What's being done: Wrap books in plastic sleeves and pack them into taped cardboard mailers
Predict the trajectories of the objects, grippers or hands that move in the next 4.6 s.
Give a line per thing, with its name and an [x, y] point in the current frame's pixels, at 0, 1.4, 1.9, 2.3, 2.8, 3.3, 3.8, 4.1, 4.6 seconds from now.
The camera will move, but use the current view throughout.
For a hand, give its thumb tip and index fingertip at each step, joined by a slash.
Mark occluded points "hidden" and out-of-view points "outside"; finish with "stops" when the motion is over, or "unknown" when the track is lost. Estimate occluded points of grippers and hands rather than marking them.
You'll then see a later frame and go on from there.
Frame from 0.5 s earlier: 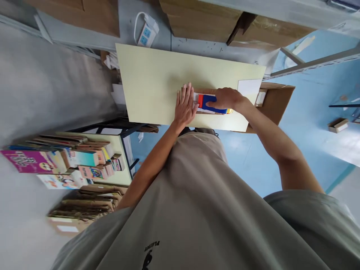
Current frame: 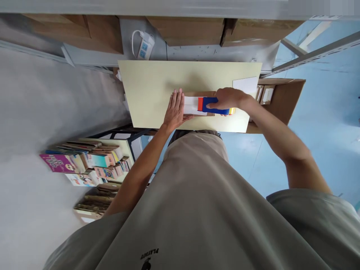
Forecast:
small cardboard mailer box: [197, 103] [199, 102] [198, 99] [198, 99] [191, 102] [193, 103] [193, 94] stops
blue and orange tape dispenser: [215, 106] [229, 104] [226, 72] outside outside stops
left hand: [195, 115]/[185, 93] [196, 112]/[185, 94] [223, 105]/[220, 69] [243, 11]/outside [181, 100]/[176, 97] [183, 104]/[182, 107] [179, 111]/[179, 98] [174, 110]/[175, 101] [186, 99]/[185, 92]
right hand: [204, 110]/[212, 103] [219, 107]/[224, 107] [227, 87]/[229, 79] outside [207, 95]/[220, 77] [209, 101]/[211, 98] [206, 110]/[212, 102] [212, 114]/[218, 111] [235, 100]/[242, 99]

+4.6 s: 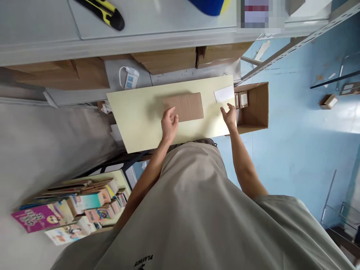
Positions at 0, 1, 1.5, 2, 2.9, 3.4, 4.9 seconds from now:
white adhesive shipping label: [224, 94] [221, 95] [222, 95] [221, 96] [229, 89] [244, 89] [232, 99]
left hand: [178, 113]/[176, 108] [215, 106]/[211, 96] [215, 103]/[211, 97] unknown
right hand: [220, 105]/[225, 104] [229, 94]/[227, 97] [230, 92]/[226, 98] [229, 95]/[226, 99] [232, 89]/[233, 84] [248, 78]/[246, 88] [239, 88]/[233, 94]

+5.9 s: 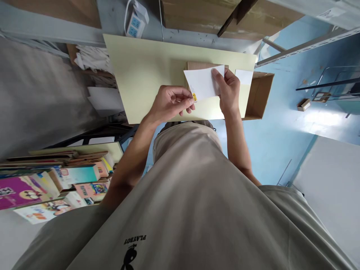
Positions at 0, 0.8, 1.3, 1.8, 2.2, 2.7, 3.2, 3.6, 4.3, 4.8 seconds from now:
white adhesive shipping label: [204, 83] [171, 89] [167, 90] [191, 94] [207, 90] [217, 89] [223, 93] [214, 91] [202, 82] [201, 83]
left hand: [196, 101]/[190, 103] [175, 100]/[171, 101] unknown
right hand: [215, 69]/[211, 78] [170, 97]/[174, 98] [177, 95]/[184, 102] [197, 96]/[201, 102] [202, 102]/[202, 105] [233, 90]/[229, 93] [238, 90]/[234, 96] [231, 87]/[230, 94] [216, 80]/[214, 85] [216, 82]/[214, 84]

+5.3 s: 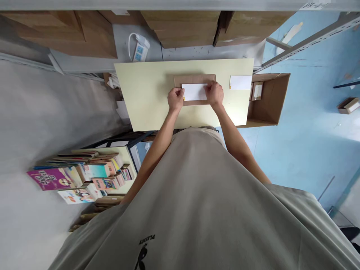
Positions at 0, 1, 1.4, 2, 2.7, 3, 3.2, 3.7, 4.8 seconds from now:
small cardboard mailer box: [195, 89] [195, 89] [195, 89] [195, 89] [195, 89] [196, 89] [202, 97] [200, 101] [251, 136]
left hand: [184, 87]/[182, 91] [184, 87]/[183, 91] [184, 88]/[183, 91] [188, 94]/[182, 87] [176, 104]/[174, 96] [182, 111]/[181, 104] [184, 105]/[181, 103] [184, 102]/[184, 103] [252, 139]/[255, 134]
right hand: [204, 86]/[204, 88] [191, 92]/[191, 94] [187, 97]/[188, 98] [185, 94]/[187, 90] [220, 101]/[218, 100] [212, 105]/[212, 99] [220, 98]/[218, 97] [218, 98]/[218, 98] [264, 147]/[260, 145]

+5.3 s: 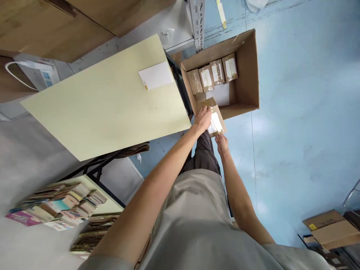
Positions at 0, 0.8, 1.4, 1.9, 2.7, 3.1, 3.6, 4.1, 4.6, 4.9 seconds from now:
small cardboard mailer box: [213, 118] [201, 102] [201, 102] [201, 102] [195, 92] [192, 90] [186, 89] hidden hidden hidden
left hand: [207, 115]/[212, 108] [207, 119]/[208, 116] [189, 136]/[191, 130] [206, 118]/[208, 113] [208, 101]/[206, 95] [206, 99]/[206, 93] [206, 107]/[206, 99] [146, 152]/[145, 138] [81, 207]/[80, 197] [73, 218]/[76, 209]
right hand: [217, 133]/[217, 132] [209, 126]/[210, 128] [208, 119]/[210, 120] [207, 116]/[208, 109] [195, 105]/[203, 99] [195, 101]/[200, 96] unknown

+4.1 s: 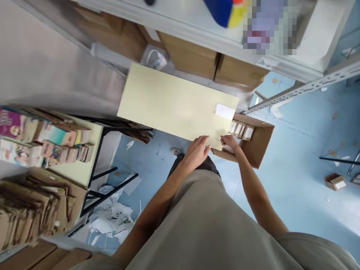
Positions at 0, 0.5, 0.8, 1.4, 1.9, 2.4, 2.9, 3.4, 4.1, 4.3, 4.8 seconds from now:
small teal and white book: [53, 133] [53, 133] [53, 133] [53, 133] [55, 136] [49, 135] [57, 130] [85, 115] [124, 96] [127, 95] [120, 99]
left hand: [208, 145]/[209, 138] [110, 151]/[112, 143] [76, 157]/[81, 151] [55, 154]/[57, 152] [63, 144]/[56, 142] [58, 147]/[57, 139] [56, 138]/[72, 137] [70, 122]/[94, 120] [114, 103]/[119, 102] [129, 109]/[132, 104] [102, 99]/[124, 106]
right hand: [216, 135]/[220, 140] [131, 137]/[136, 140] [91, 144]/[101, 144] [60, 135]/[66, 134] [61, 135]/[68, 132] [42, 134]/[57, 129] [47, 136]/[77, 133] [76, 120]/[106, 119] [123, 98]/[137, 100] [114, 94]/[128, 97] [119, 101]/[130, 97]

